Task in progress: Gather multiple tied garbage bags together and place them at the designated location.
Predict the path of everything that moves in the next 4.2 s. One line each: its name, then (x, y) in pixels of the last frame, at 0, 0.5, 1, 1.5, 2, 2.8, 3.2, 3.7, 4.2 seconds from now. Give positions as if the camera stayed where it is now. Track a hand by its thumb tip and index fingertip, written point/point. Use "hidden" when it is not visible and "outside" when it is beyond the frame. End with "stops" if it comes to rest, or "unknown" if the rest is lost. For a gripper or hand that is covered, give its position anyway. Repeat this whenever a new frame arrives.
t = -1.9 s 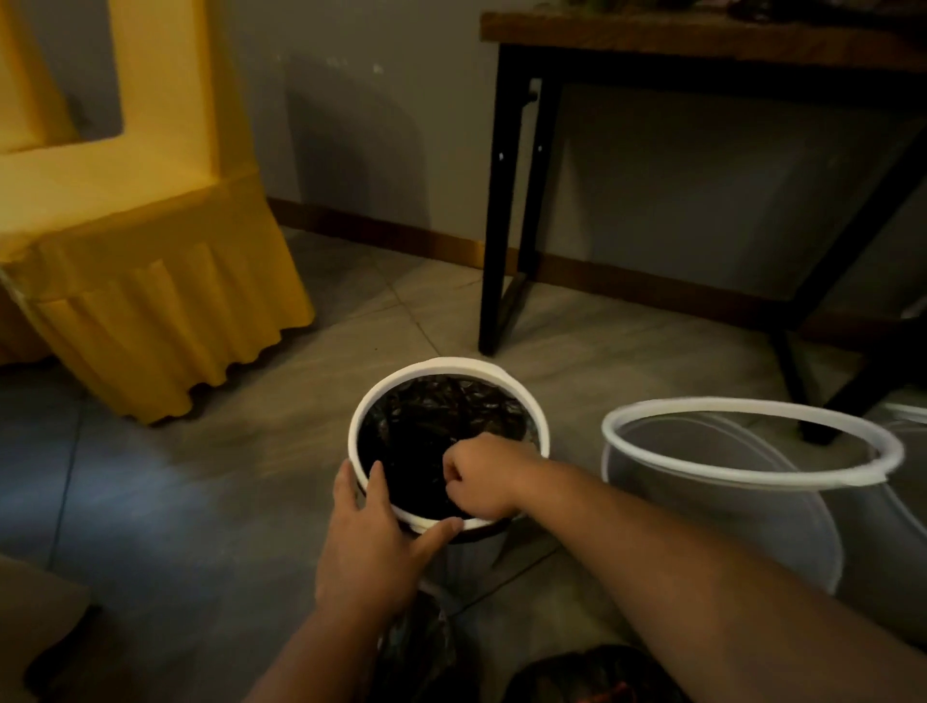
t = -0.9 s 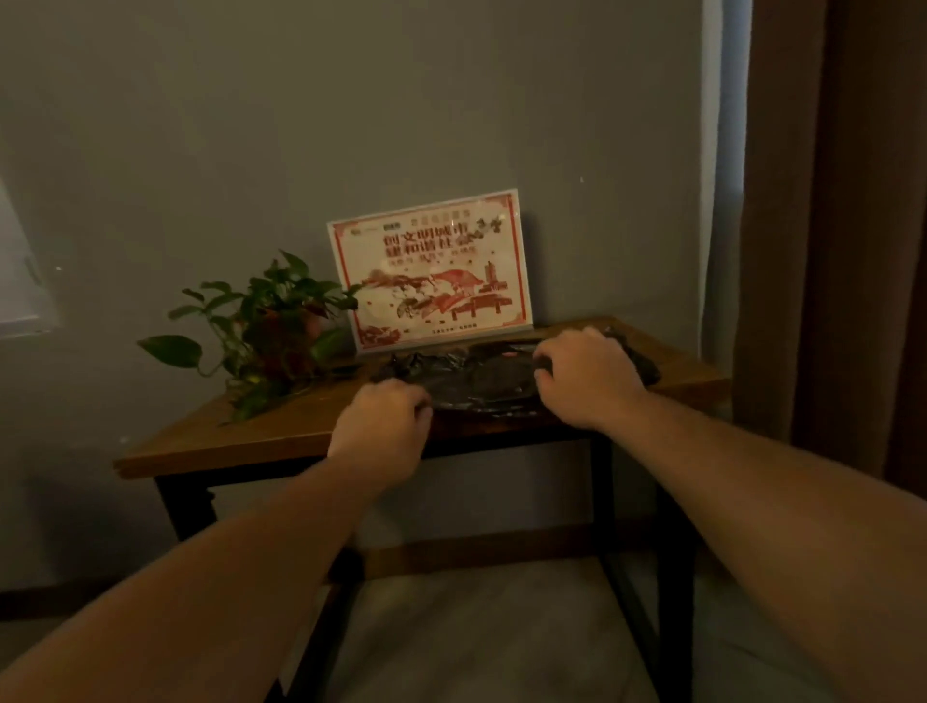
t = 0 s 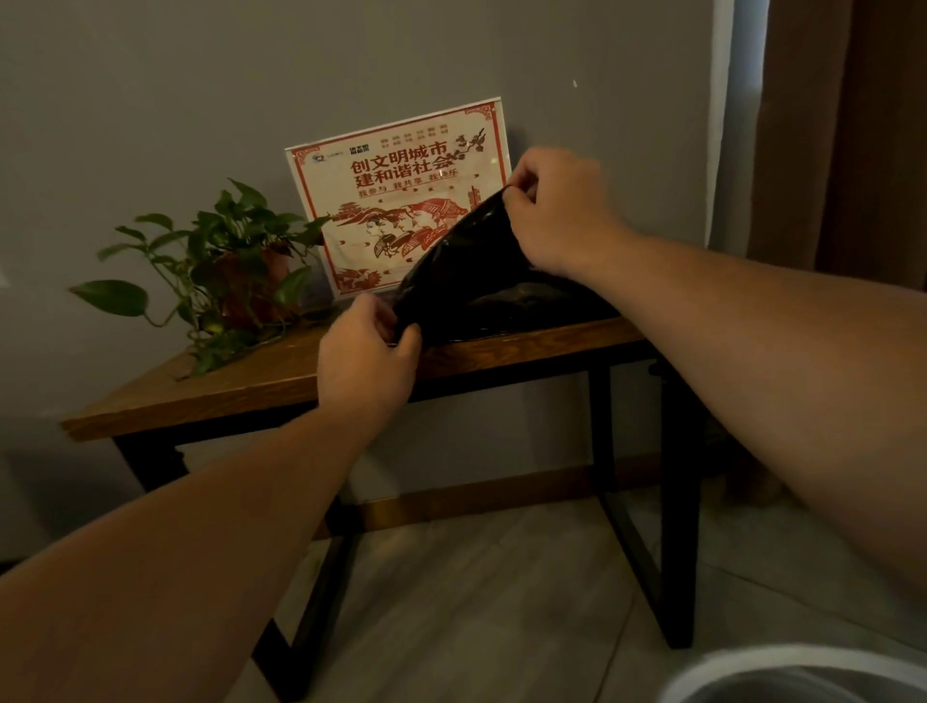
black drawstring garbage bag: (471, 268) (400, 353) outside hidden hidden hidden hidden hidden hidden
left hand: (414, 318)/(396, 326) (398, 360)/(418, 359) (255, 658)/(269, 598) outside outside unknown
right hand: (508, 184)/(506, 189) (398, 387)/(399, 391) (433, 533)/(445, 554) outside outside unknown

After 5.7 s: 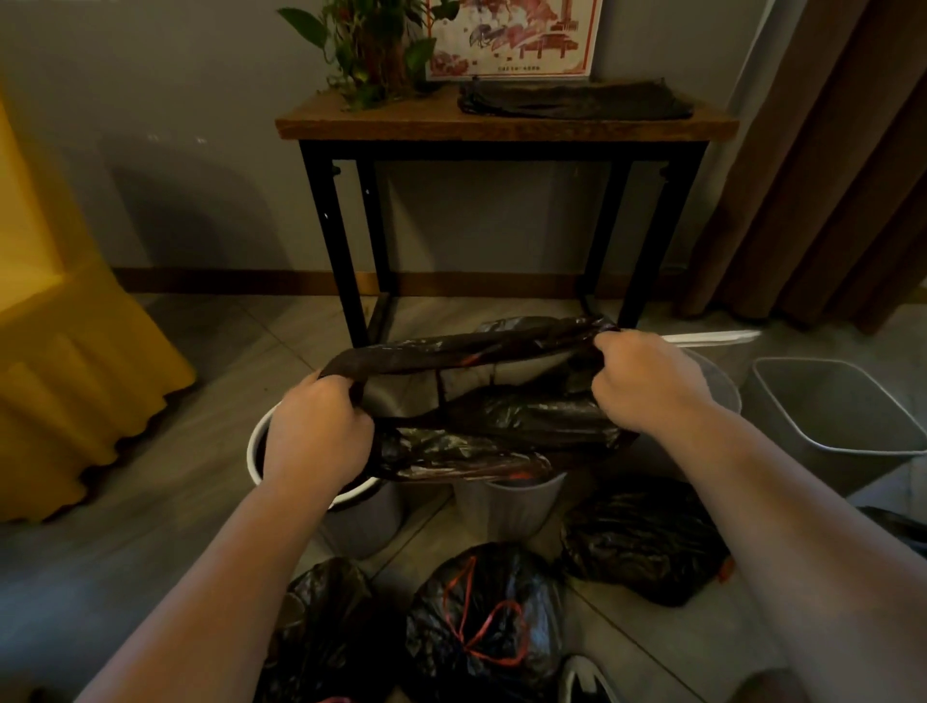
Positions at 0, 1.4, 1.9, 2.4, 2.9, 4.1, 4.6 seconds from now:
black drawstring garbage bag: (485, 413) (497, 402) (485, 418) (495, 431) (515, 453) (517, 447) (511, 459)
left hand: (359, 399)/(365, 391) (399, 394)/(418, 387) (393, 461)/(383, 399) (406, 438)/(415, 400) (420, 483)/(427, 436) (488, 440)/(480, 434) (473, 454)/(474, 453)
right hand: (594, 363)/(587, 349) (584, 371)/(583, 366) (585, 381)/(581, 389) (587, 391)/(575, 350) (608, 430)/(599, 402) (528, 426)/(526, 416) (508, 440)/(504, 429)

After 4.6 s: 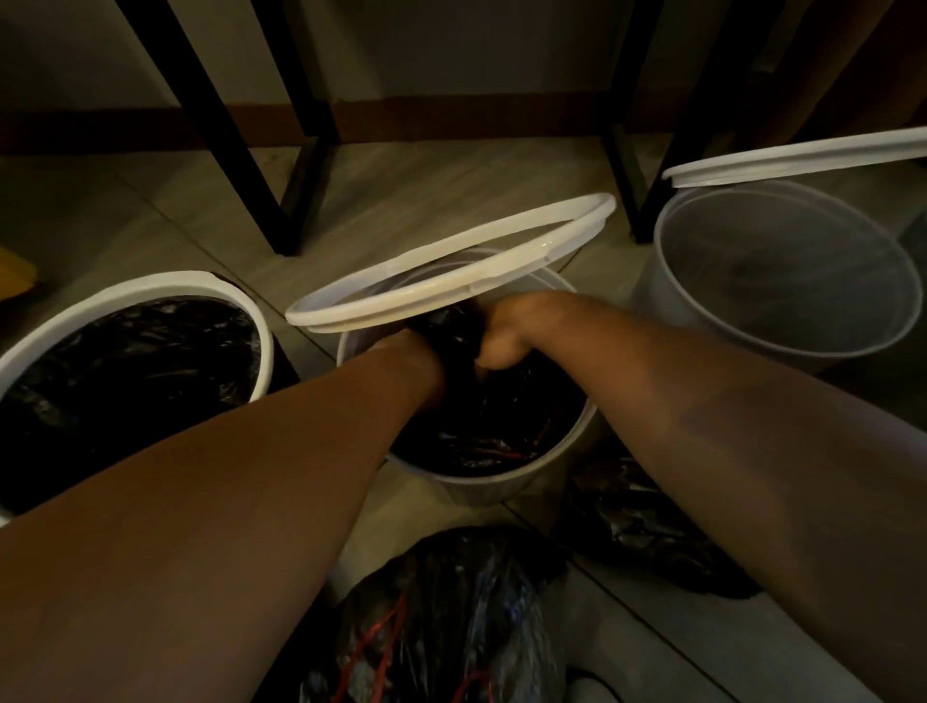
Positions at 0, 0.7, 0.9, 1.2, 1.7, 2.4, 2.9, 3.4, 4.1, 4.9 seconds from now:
black drawstring garbage bag: (485, 399) (474, 403) (478, 374) (490, 370) (494, 384) (468, 393) (466, 386) (465, 397) (494, 411) (490, 396)
translucent bin with hinged white ring: (471, 399) (471, 399) (471, 399) (471, 399) (471, 399) (471, 399) (471, 399) (471, 399) (491, 423) (488, 405)
left hand: (420, 393)/(424, 389) (429, 377)/(431, 362) (407, 358)/(430, 327) (419, 362)/(421, 355) (421, 368)/(416, 387) (402, 494)/(349, 425) (396, 486)/(354, 428) (330, 473)/(320, 448) (334, 364)/(372, 352) (417, 266)/(422, 270)
right hand: (478, 371)/(474, 348) (497, 359)/(493, 355) (535, 313)/(535, 329) (568, 343)/(555, 297) (597, 319)/(574, 307) (600, 412)/(612, 352) (579, 438)/(594, 377) (620, 348)/(612, 328) (582, 309)/(582, 313) (542, 342)/(559, 323)

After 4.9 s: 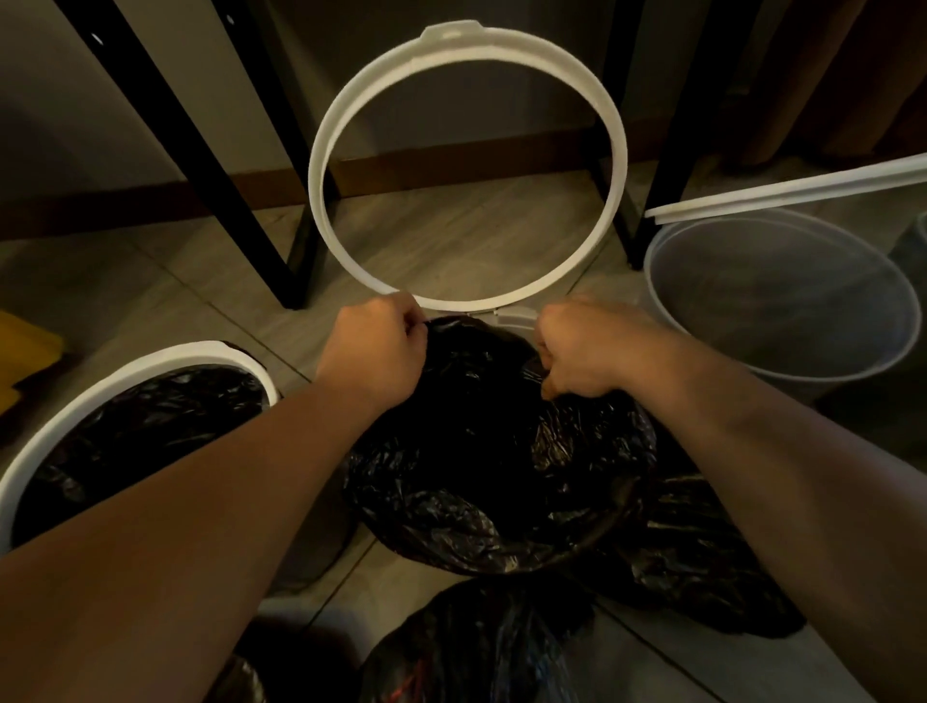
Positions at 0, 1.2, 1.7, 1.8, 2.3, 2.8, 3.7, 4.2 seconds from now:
black drawstring garbage bag: (495, 442) (496, 435) (502, 435) (503, 434) (505, 447) (505, 446) (502, 469) (494, 454)
translucent bin with hinged white ring: (495, 449) (495, 445) (501, 443) (502, 443) (504, 452) (504, 454) (501, 476) (493, 457)
left hand: (415, 321)/(421, 324) (419, 335)/(439, 343) (442, 310)/(449, 332) (438, 312)/(447, 332) (351, 431)/(367, 419) (363, 456)/(383, 444) (393, 497)/(380, 489) (365, 475)/(373, 480)
right hand: (542, 384)/(557, 366) (530, 299)/(529, 303) (539, 327)/(537, 327) (534, 324)/(536, 325) (600, 353)/(593, 356) (593, 385)/(584, 384) (636, 400)/(608, 350) (557, 575)/(540, 549)

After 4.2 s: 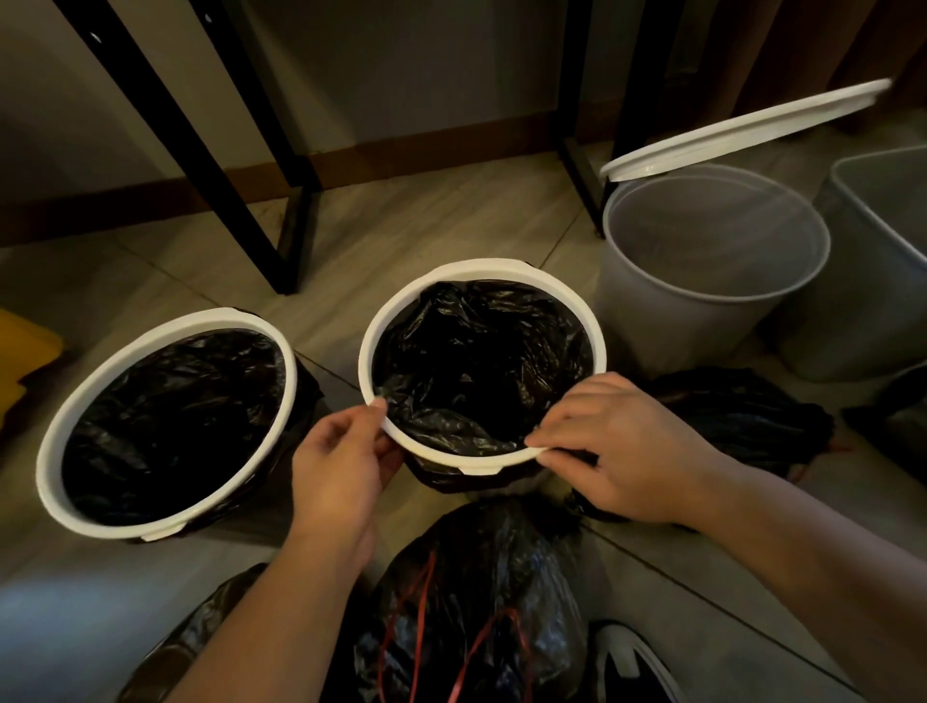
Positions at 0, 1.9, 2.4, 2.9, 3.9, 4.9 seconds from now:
black drawstring garbage bag: (482, 370) hidden hidden (479, 359) (462, 355) (452, 353)
translucent bin with hinged white ring: (482, 384) (469, 376) (461, 376) (472, 377) (463, 372) (457, 371)
left hand: (374, 400)/(380, 408) (454, 450)/(397, 385) (460, 448)/(399, 390) (460, 443)/(403, 390) (411, 411)/(401, 398) (403, 401)/(371, 396)

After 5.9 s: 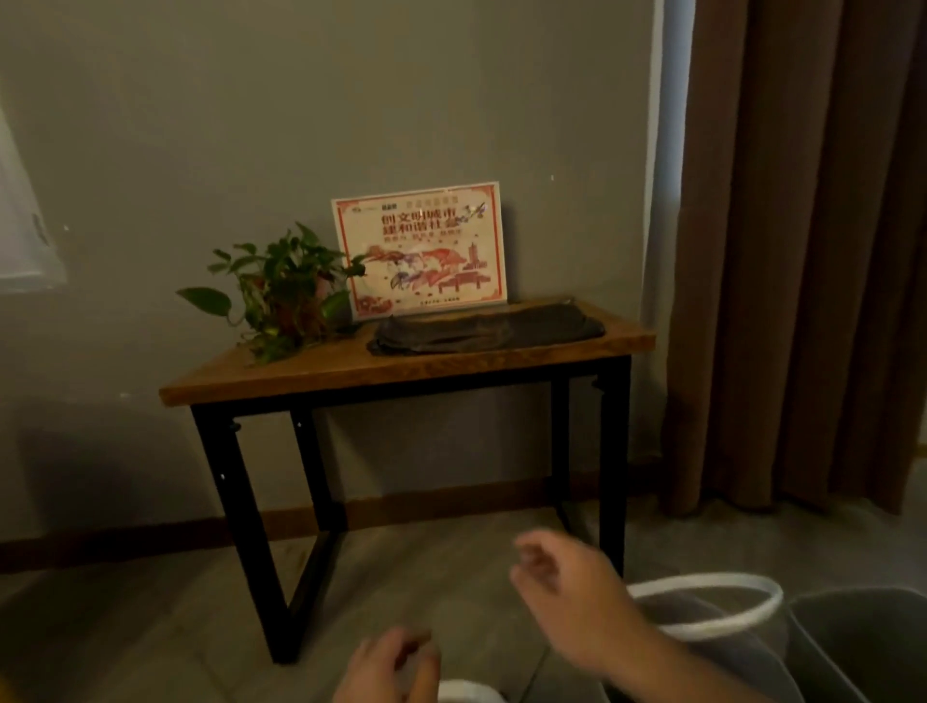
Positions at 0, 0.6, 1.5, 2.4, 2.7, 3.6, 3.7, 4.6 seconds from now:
black drawstring garbage bag: (485, 328) (491, 328) (531, 356) (481, 530) (523, 637) outside outside outside
left hand: (456, 609)/(450, 606) (482, 358)/(469, 342) (491, 343)/(514, 367) (476, 547)/(482, 535) (450, 604)/(415, 595) (553, 681)/(562, 681) (553, 689)/(542, 673) outside
right hand: (512, 547)/(512, 528) (560, 348)/(555, 333) (535, 375)/(527, 380) (535, 472)/(535, 473) (523, 534)/(523, 529) (598, 668)/(616, 654) (620, 682)/(621, 659) outside

